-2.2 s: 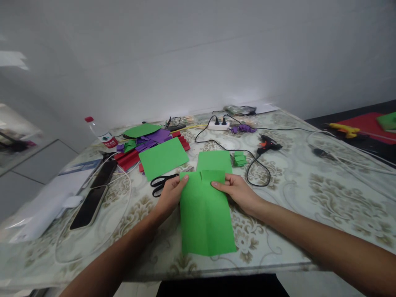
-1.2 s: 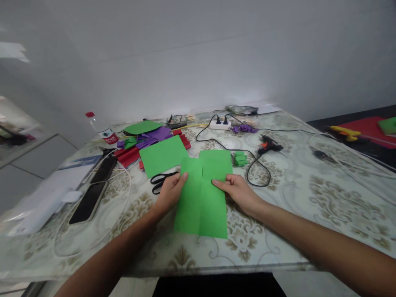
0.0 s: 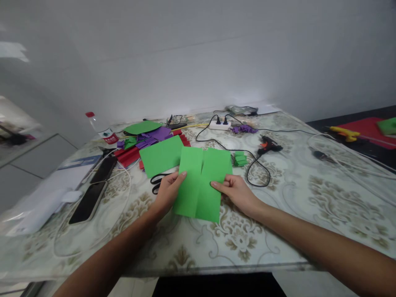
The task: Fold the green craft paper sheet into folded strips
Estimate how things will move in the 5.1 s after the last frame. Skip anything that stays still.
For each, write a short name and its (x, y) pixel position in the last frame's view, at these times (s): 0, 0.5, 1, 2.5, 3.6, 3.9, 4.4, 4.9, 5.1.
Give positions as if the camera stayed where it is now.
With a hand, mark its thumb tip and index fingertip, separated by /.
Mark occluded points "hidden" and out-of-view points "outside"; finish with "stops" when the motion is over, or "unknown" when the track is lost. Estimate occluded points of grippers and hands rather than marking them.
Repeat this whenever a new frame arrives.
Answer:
green craft paper sheet: (200, 184) (198, 185) (200, 181) (194, 180) (200, 196) (199, 209) (194, 224) (194, 238) (193, 237)
left hand: (187, 172)/(186, 183) (182, 170)/(176, 184) (189, 176)/(189, 173) (180, 170)/(172, 180) (192, 181)/(193, 199) (193, 181)/(193, 197) (205, 195)/(207, 199) (206, 203)/(208, 210) (207, 201)/(208, 212)
right hand: (211, 182)/(224, 189) (211, 180)/(218, 187) (208, 187)/(217, 195) (206, 196)/(210, 194) (209, 184)/(215, 192) (205, 194)/(213, 204) (202, 206)/(218, 210) (204, 210)/(204, 187) (203, 205)/(209, 200)

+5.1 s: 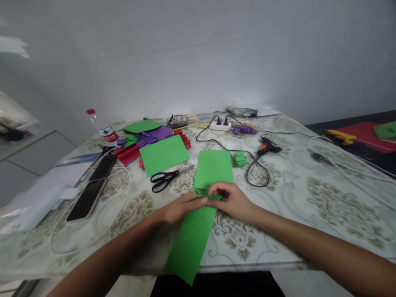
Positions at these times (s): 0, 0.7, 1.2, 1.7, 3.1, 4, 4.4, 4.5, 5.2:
green craft paper sheet: (193, 235) (188, 221) (189, 216) (188, 219) (188, 230) (186, 228) (185, 231) stops
left hand: (207, 199)/(208, 211) (203, 193)/(209, 215) (209, 201)/(209, 210) (210, 203)/(207, 211) (207, 194)/(202, 200) (207, 197)/(204, 200) stops
right hand: (203, 204)/(210, 199) (207, 196)/(210, 192) (210, 191)/(209, 188) (208, 188)/(210, 186) (207, 195)/(207, 190) (207, 199)/(205, 191) (206, 199)/(204, 192) stops

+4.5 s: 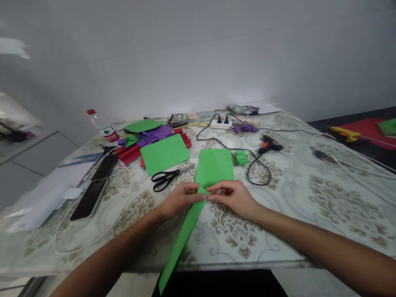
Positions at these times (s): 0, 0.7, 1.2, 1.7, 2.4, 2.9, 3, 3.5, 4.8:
green craft paper sheet: (186, 229) (187, 232) (187, 231) (188, 233) (189, 235) (188, 235) (188, 236) (190, 232) (198, 186)
left hand: (208, 197)/(206, 200) (207, 199)/(207, 200) (207, 199)/(206, 200) (208, 200)/(208, 201) (208, 204)/(204, 204) (207, 201)/(204, 202) (208, 202)/(204, 203) (205, 189)/(201, 198) (198, 185)/(192, 189)
right hand: (207, 198)/(205, 192) (207, 200)/(205, 194) (207, 201)/(206, 194) (207, 201)/(206, 195) (207, 205)/(206, 199) (207, 202)/(210, 203) (207, 199)/(211, 204) (207, 195)/(212, 201) (221, 169)/(223, 176)

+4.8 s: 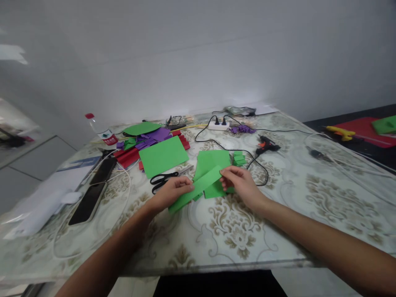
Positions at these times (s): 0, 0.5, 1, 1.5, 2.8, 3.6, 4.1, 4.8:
green craft paper sheet: (197, 188) (192, 180) (216, 217) (225, 235) stops
left hand: (196, 187)/(190, 191) (178, 167)/(175, 170) (203, 190)/(197, 195) (209, 202)/(201, 206) (205, 202)/(207, 193) stops
right hand: (219, 171)/(221, 177) (211, 201)/(215, 203) (202, 202)/(215, 204) (204, 194)/(209, 199) (205, 198)/(210, 203) stops

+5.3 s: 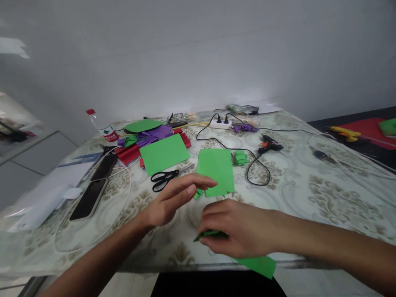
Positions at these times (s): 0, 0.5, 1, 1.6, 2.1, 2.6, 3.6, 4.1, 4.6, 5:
green craft paper sheet: (243, 258) (236, 245) (230, 234) (228, 237) (229, 238) (227, 237) (229, 239) (227, 236) (224, 229) (223, 226)
left hand: (198, 190)/(215, 185) (225, 237)/(261, 218) (197, 184)/(201, 183) (206, 199)/(207, 192) (206, 201)/(208, 193) (206, 200)/(208, 193) (205, 193)/(201, 200) (203, 193)/(200, 200) (202, 190)/(197, 196) (200, 188)/(195, 195)

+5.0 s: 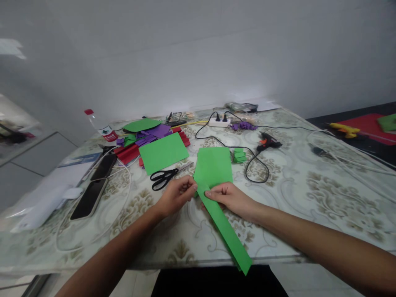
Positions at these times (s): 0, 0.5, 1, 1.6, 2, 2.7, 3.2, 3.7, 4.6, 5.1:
green craft paper sheet: (222, 223) (221, 228) (207, 202) (200, 196) (192, 186) (187, 183) (194, 194) (196, 197) (195, 196) (188, 186)
left hand: (198, 186)/(193, 193) (206, 191)/(201, 198) (190, 174)/(187, 180) (194, 179)/(190, 183) (185, 170)/(182, 173) (193, 178)/(190, 181) (202, 190)/(199, 186) (205, 196)/(201, 197) (206, 197)/(203, 201) (196, 184)/(192, 187)
right hand: (204, 193)/(204, 206) (202, 199)/(201, 211) (202, 196)/(204, 209) (202, 194)/(204, 208) (204, 192)/(205, 204) (203, 195)/(204, 203) (200, 202)/(208, 201) stops

